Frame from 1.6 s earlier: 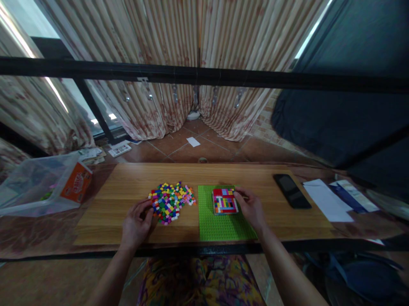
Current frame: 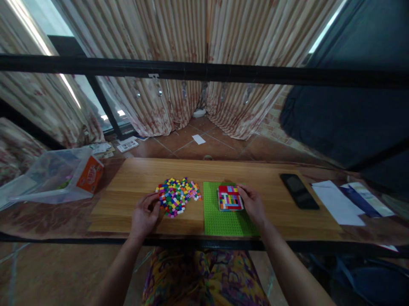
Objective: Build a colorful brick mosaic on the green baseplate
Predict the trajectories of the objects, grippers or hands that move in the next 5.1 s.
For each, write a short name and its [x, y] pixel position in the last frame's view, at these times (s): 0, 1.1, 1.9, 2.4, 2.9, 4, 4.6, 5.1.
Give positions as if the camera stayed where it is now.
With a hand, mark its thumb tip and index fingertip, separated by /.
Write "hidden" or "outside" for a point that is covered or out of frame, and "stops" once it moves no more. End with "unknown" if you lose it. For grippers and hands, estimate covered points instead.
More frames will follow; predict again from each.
small yellow brick: hidden hidden hidden [186, 211] [201, 232] hidden hidden hidden
left hand: [160, 203]/[161, 198] [160, 204]/[162, 199] [160, 204]/[162, 199] [169, 212]/[169, 202] [200, 236]/[196, 239] [219, 261]/[215, 267] [225, 212]/[221, 197] [225, 211]/[223, 195]
right hand: [238, 188]/[235, 186] [186, 205]/[180, 205] [181, 208]/[178, 206] [186, 213]/[180, 212] [199, 235]/[199, 238] [228, 193]/[224, 197] [229, 192]/[225, 194] [227, 193]/[222, 194]

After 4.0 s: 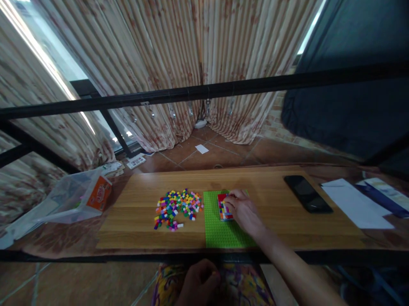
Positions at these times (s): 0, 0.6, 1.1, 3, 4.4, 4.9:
small pink brick: hidden hidden hidden hidden [226, 201] [219, 214]
left hand: [221, 276]/[218, 282] [224, 222]/[221, 206] [225, 220]/[222, 203] [227, 218]/[225, 201] [230, 218]/[227, 201] [220, 215]/[219, 206]
right hand: [226, 202]/[224, 206] [228, 200]/[224, 202] [226, 202]/[222, 203] [226, 202]/[221, 201] [227, 197]/[224, 195] [225, 213]/[221, 208]

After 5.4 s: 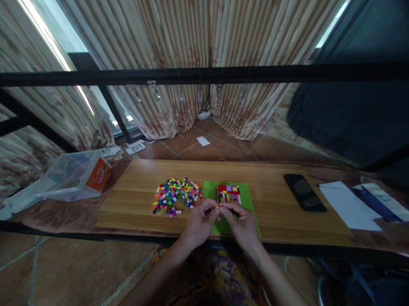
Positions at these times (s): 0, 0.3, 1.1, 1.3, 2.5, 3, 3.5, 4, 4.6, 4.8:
small yellow brick: hidden hidden hidden hidden hidden hidden hidden hidden [212, 209] [215, 217]
small pink brick: [218, 206] [219, 212] [219, 194] [219, 193] [221, 192] [222, 191] [222, 191] [219, 190] hidden hidden
left hand: [222, 209]/[220, 213] [221, 214]/[219, 218] [215, 210]/[216, 197] [217, 209]/[219, 193] [217, 210]/[219, 193] [218, 210]/[219, 192] [218, 210]/[219, 192] [218, 210]/[220, 193] [215, 210]/[212, 196] [218, 219]/[216, 202]
right hand: [221, 209]/[218, 208] [221, 213]/[218, 215] [219, 193]/[217, 195] [220, 193]/[217, 194] [224, 190]/[222, 187] [224, 190]/[221, 187] [223, 190]/[221, 188] [220, 190]/[220, 189] [233, 193]/[230, 191] [224, 217]/[219, 211]

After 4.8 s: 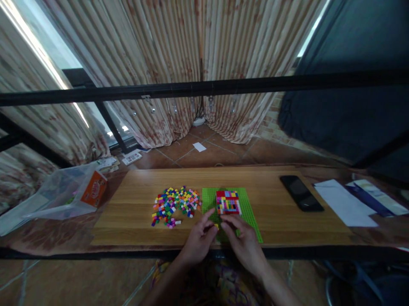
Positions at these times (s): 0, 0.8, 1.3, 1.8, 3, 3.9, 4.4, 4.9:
small yellow brick: [216, 225] [245, 210] [243, 204] [238, 198] [237, 196] hidden hidden hidden
left hand: [219, 227]/[216, 210] [223, 226]/[221, 216] [204, 226]/[205, 218] [203, 225]/[205, 218] [204, 225]/[206, 219] [169, 233]/[164, 219] [180, 221]/[163, 204] [186, 221]/[189, 216]
right hand: [225, 224]/[219, 218] [245, 213]/[241, 207] [246, 205]/[243, 205] [240, 200]/[235, 200] [236, 197]/[238, 196] [200, 228]/[195, 225] [191, 218]/[190, 217] [189, 224]/[185, 222]

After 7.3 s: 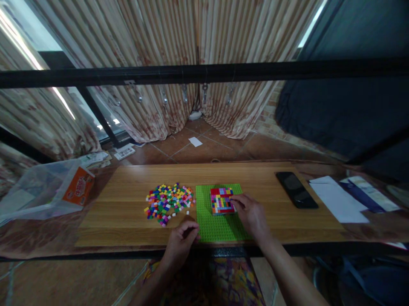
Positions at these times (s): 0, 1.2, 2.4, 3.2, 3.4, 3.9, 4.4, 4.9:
left hand: [200, 230]/[199, 229] [200, 231]/[200, 230] [197, 213]/[201, 216] [228, 197]/[230, 199] [228, 198]/[230, 201] [230, 203]/[230, 205] [212, 214]/[215, 206] [180, 212]/[182, 211]
right hand: [233, 201]/[229, 201] [231, 195]/[230, 192] [249, 206]/[246, 205] [248, 207]/[244, 205] [248, 207]/[244, 205] [247, 208]/[243, 206] [246, 211]/[244, 208] [246, 211]/[244, 208]

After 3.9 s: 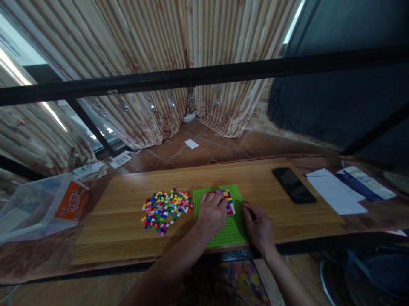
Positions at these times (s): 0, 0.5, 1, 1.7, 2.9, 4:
left hand: [228, 206]/[228, 207] [210, 219]/[213, 211] [178, 219]/[180, 218] [224, 207]/[226, 207] [230, 210]/[229, 209] [172, 224]/[176, 224]

